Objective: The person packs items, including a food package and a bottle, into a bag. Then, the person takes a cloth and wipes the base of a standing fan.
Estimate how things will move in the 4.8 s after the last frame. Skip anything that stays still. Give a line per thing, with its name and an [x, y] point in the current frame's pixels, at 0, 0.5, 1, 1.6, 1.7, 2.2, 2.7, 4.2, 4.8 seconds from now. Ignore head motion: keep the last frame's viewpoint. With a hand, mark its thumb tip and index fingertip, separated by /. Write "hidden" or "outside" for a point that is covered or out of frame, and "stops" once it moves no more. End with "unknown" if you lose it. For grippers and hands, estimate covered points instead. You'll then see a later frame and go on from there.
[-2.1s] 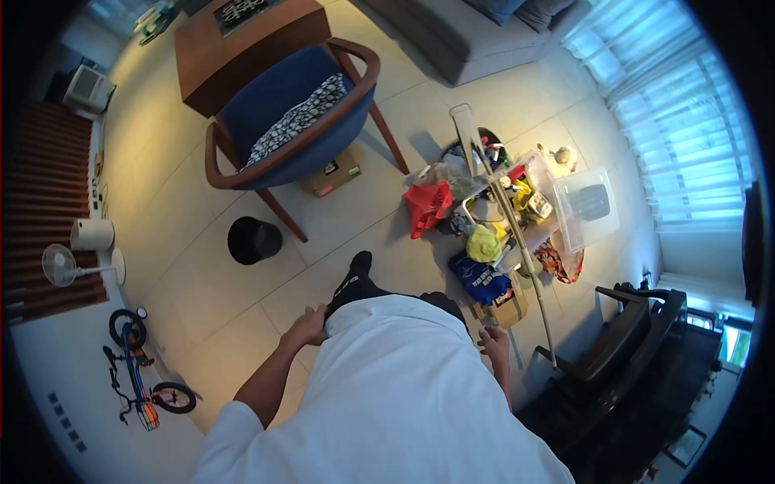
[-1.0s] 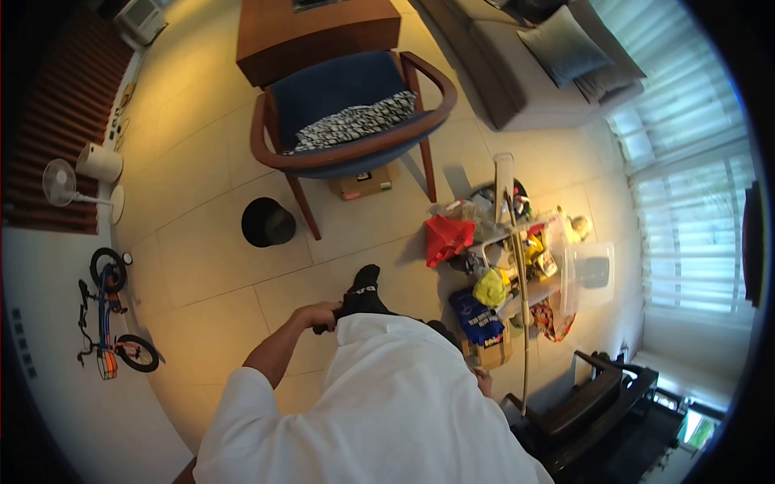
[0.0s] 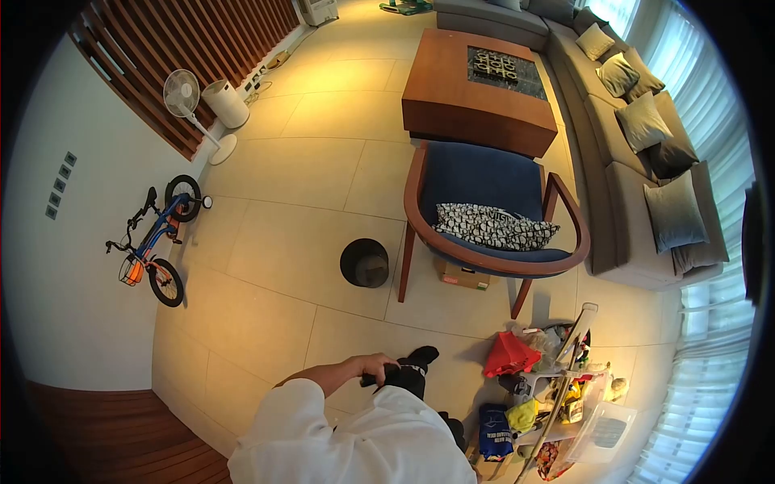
left hand: [374, 390]/[394, 380] [372, 395]/[383, 385] [387, 414]/[396, 408] [373, 446]/[376, 443] [358, 447]/[360, 443] [315, 452]/[315, 451] [266, 431]/[274, 431] [187, 262]/[189, 262] [190, 240]/[193, 244]
right hand: [469, 442]/[466, 445] [461, 462]/[458, 465] [466, 479]/[464, 476] outside outside outside/[454, 483] [382, 467]/[383, 466] [281, 253]/[285, 253] [251, 223]/[256, 224]

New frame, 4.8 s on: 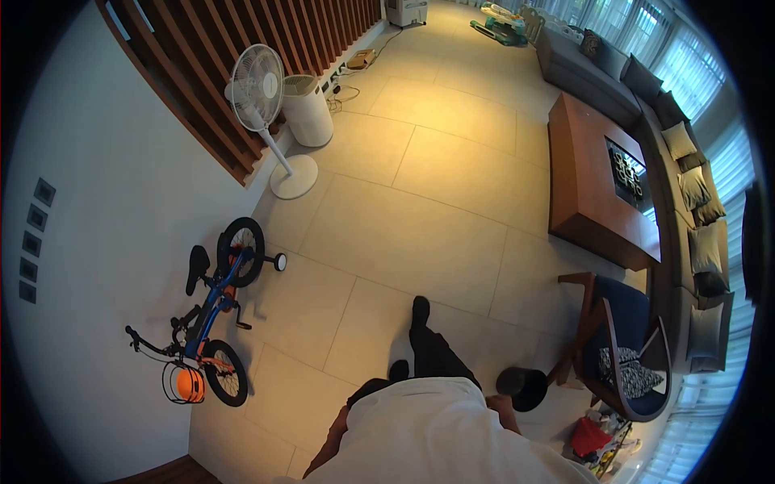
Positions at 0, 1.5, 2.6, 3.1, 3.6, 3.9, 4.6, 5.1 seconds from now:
yellow plastic food package: hidden hidden hidden hidden hidden [607, 445] [601, 444] [624, 460]
left hand: [348, 404]/[349, 406] [328, 326]/[325, 327] [463, 448]/[459, 443] [586, 459]/[583, 455] [599, 462]/[597, 460] [603, 452]/[599, 450] [602, 435]/[600, 432] [609, 447]/[599, 454]
right hand: [483, 404]/[483, 401] [403, 440]/[397, 442] outside outside outside [599, 454]/[594, 454] [594, 448]/[590, 449] [609, 473]/[610, 471]

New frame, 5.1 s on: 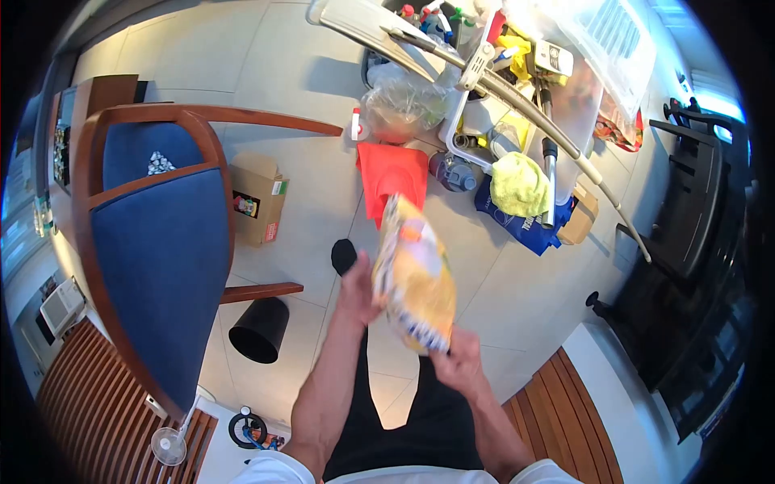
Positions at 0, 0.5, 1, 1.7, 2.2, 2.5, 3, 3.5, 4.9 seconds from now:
yellow plastic food package: [413, 276] outside outside outside outside outside outside outside outside
left hand: [361, 251]/[391, 255] outside/[368, 473] outside outside outside outside outside outside outside
right hand: [432, 340]/[429, 331] outside outside outside outside outside outside outside outside

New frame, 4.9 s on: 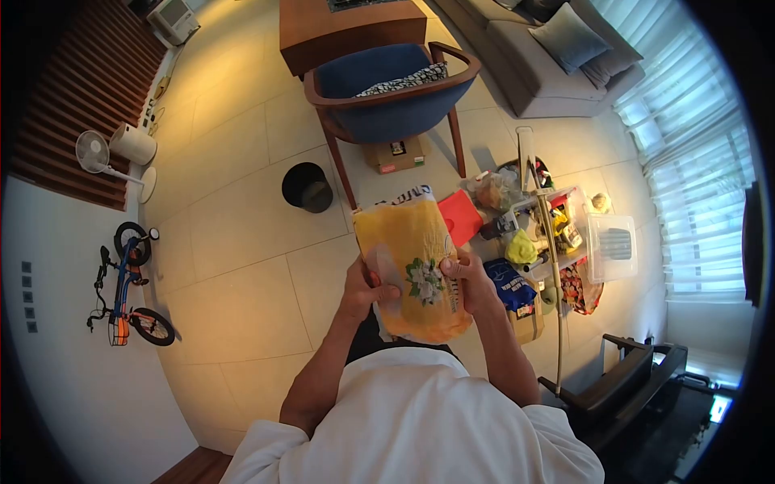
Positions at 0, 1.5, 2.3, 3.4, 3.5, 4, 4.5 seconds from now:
yellow plastic food package: [412, 266] [451, 296] [448, 289] [420, 257] [424, 252] [468, 329] [451, 291]
left hand: [399, 286]/[388, 251] [422, 295]/[412, 299] [428, 290]/[417, 297] [414, 320]/[387, 276] [405, 295]/[379, 250] [437, 319]/[440, 291] [418, 288]/[411, 288]
right hand: [442, 266]/[438, 244] [472, 308]/[472, 312] [437, 307]/[440, 300] [433, 286]/[423, 269] [437, 288]/[426, 269] [456, 319]/[441, 292] [473, 333]/[482, 291]

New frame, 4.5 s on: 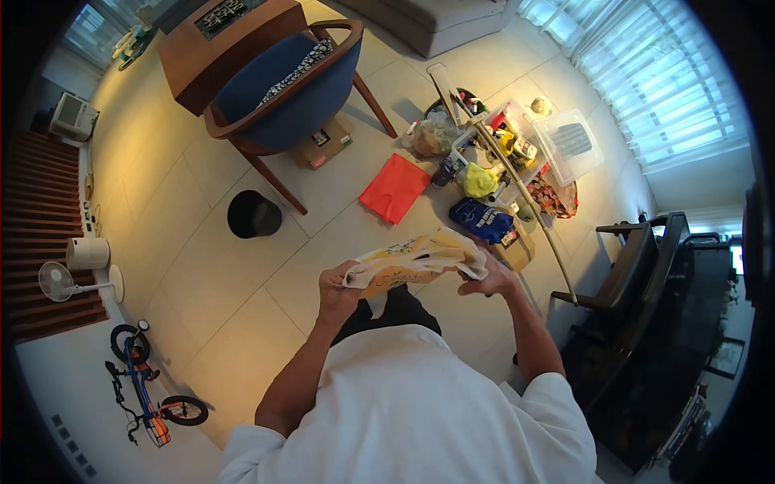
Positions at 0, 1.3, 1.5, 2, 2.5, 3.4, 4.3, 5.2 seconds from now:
yellow plastic food package: [412, 264] [354, 302] [350, 292] [339, 289] [335, 274] [311, 270] [364, 271] [388, 202]
left hand: [376, 276]/[369, 279] [331, 304]/[346, 285] [327, 296]/[337, 275] [336, 295]/[334, 266] [330, 289]/[327, 251] [302, 285]/[306, 275] [356, 263]/[360, 258] [359, 225]/[365, 210]
right hand: [455, 294]/[446, 248] [367, 320]/[368, 285] [372, 308]/[369, 286] [360, 300]/[354, 274] [340, 302]/[332, 262] [333, 285]/[322, 260] [389, 277]/[386, 248] [396, 216]/[412, 197]

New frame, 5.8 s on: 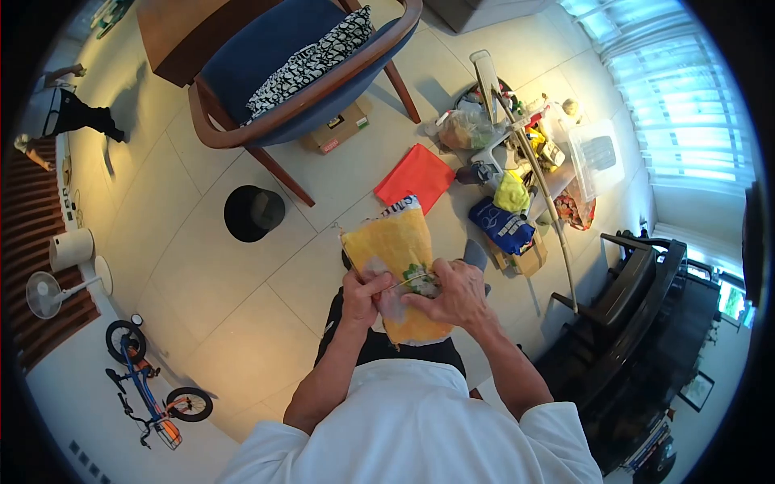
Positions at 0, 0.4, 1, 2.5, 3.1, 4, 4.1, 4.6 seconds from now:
yellow plastic food package: [397, 272] [350, 246] [454, 208] [447, 220] [425, 196] hidden hidden hidden
left hand: [389, 275]/[383, 273] [339, 246]/[333, 238] [400, 214]/[397, 209] [414, 199]/[425, 188] [415, 198]/[418, 182] [421, 185]/[416, 187] [421, 186]/[416, 188] [417, 177]/[414, 179]
right hand: [411, 301]/[433, 264] [399, 227]/[407, 206] [459, 222]/[456, 205] [455, 214]/[445, 209] [438, 196]/[445, 191] [471, 185]/[489, 186] [471, 179]/[493, 178] [469, 175]/[485, 168]

